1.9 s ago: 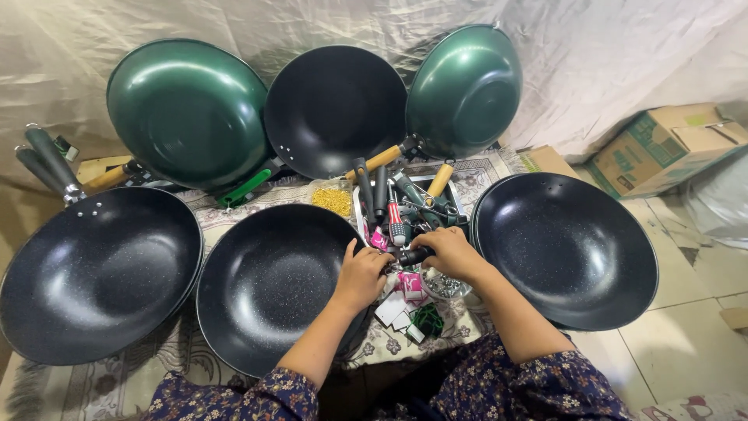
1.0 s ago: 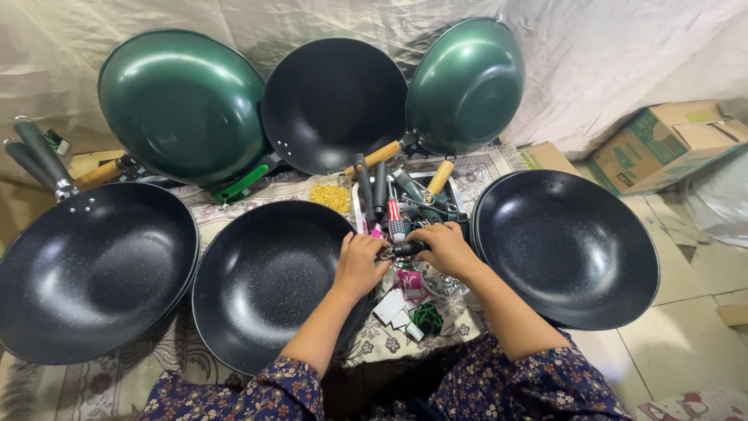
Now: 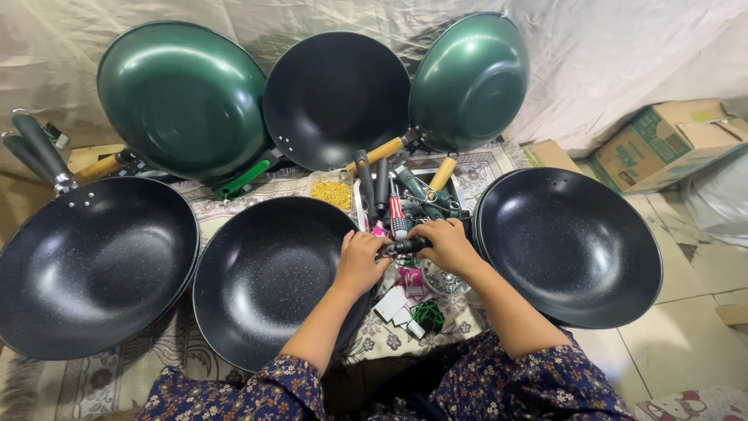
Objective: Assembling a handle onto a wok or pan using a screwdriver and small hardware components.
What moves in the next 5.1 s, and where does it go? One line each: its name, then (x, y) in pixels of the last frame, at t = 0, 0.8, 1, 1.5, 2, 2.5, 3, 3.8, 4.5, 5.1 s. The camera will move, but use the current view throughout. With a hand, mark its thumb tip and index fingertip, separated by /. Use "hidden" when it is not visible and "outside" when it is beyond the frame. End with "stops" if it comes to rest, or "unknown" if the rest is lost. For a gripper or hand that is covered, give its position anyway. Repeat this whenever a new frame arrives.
right hand: (419, 259)/(410, 239) (412, 258)/(401, 240) (408, 260)/(400, 242) (428, 258)/(419, 236) (436, 256)/(431, 235) (439, 257)/(431, 235) (446, 253)/(436, 231) (439, 256)/(432, 235) (444, 251)/(433, 231) (446, 249)/(437, 227)

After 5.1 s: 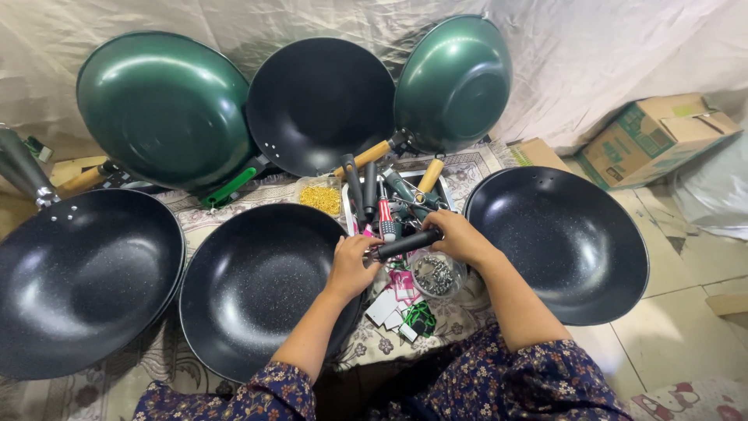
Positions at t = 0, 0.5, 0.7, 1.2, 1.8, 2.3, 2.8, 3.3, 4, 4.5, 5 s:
long eye bolt with green end cap: hidden hidden hidden hidden hidden hidden hidden (405, 208) (409, 209) (420, 205) (408, 205)
left hand: (382, 266)/(382, 244) (387, 268)/(382, 245) (387, 265)/(382, 245) (387, 259)/(379, 242) (400, 220)/(385, 194) (385, 225)/(378, 207) (398, 226)/(393, 195) (399, 227)/(399, 206) (407, 226)/(398, 205) (406, 217)/(391, 212) (416, 209)/(405, 197)
right hand: (434, 251)/(425, 228) (433, 252)/(425, 229) (432, 252)/(424, 230) (428, 237)/(429, 216) (415, 205)/(408, 195) (414, 200)/(412, 197) (410, 204)/(402, 192) (415, 203)/(411, 199) (417, 184)/(418, 179) (434, 163)/(432, 159) (423, 163)/(422, 163)

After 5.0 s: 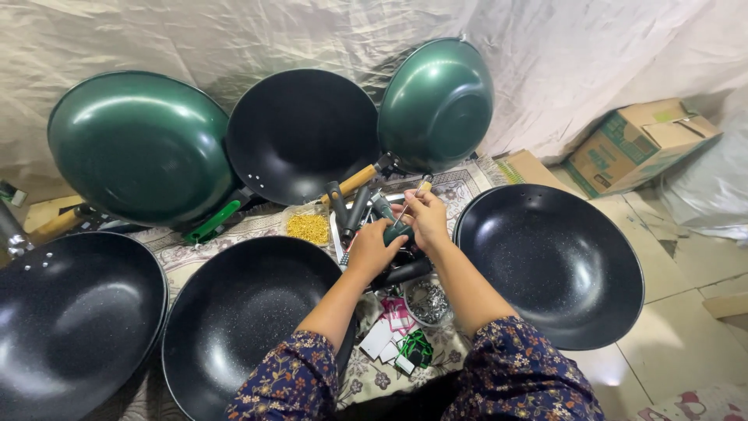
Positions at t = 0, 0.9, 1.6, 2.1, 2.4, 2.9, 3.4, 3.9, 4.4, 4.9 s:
black pan handle with metal bracket: (403, 272) (403, 272) (403, 272) (403, 272) (403, 272) (403, 272) (396, 272) (386, 257) (382, 254) (381, 254)
long eye bolt with green end cap: (395, 234) (366, 252) (375, 265) (365, 266) (381, 259) (410, 241) (443, 228) (460, 215) (470, 215) (464, 218)
left hand: (404, 238)/(392, 226) (361, 239)/(368, 232) (349, 251)/(362, 253) (335, 256)/(343, 251) (344, 257)/(348, 249) (355, 256)/(355, 247) (385, 295)/(381, 264) (371, 277)/(366, 261) stops
right hand: (408, 191)/(407, 190) (379, 261)/(375, 243) (372, 280)/(379, 273) (381, 281)/(377, 256) (401, 253)/(398, 245) (433, 222)/(431, 223) (460, 211)/(458, 213) (478, 199)/(477, 201) (491, 200)/(489, 201) (481, 202)/(479, 203)

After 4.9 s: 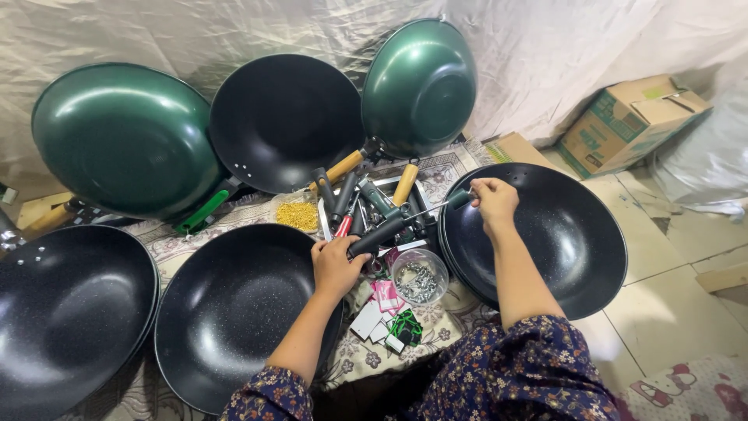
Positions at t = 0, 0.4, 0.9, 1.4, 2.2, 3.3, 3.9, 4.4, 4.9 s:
black pan handle with metal bracket: (375, 236) (375, 236) (375, 236) (377, 235) (377, 236) (393, 230) (400, 225) stops
long eye bolt with green end cap: (458, 199) (424, 211) (409, 218) (409, 216) (405, 219) (411, 217) stops
left hand: (368, 259)/(359, 243) (368, 259)/(358, 243) (369, 258)/(360, 243) (369, 257)/(359, 242) (370, 256)/(361, 241) (398, 247)/(389, 219) (414, 228)/(401, 218) stops
right hand: (475, 182)/(474, 183) (448, 188)/(447, 190) (427, 198)/(428, 199) (426, 211)/(423, 200) (427, 225)/(409, 207) (415, 232)/(409, 211) (422, 230)/(412, 213) (436, 225)/(431, 206) (436, 200)/(443, 202)

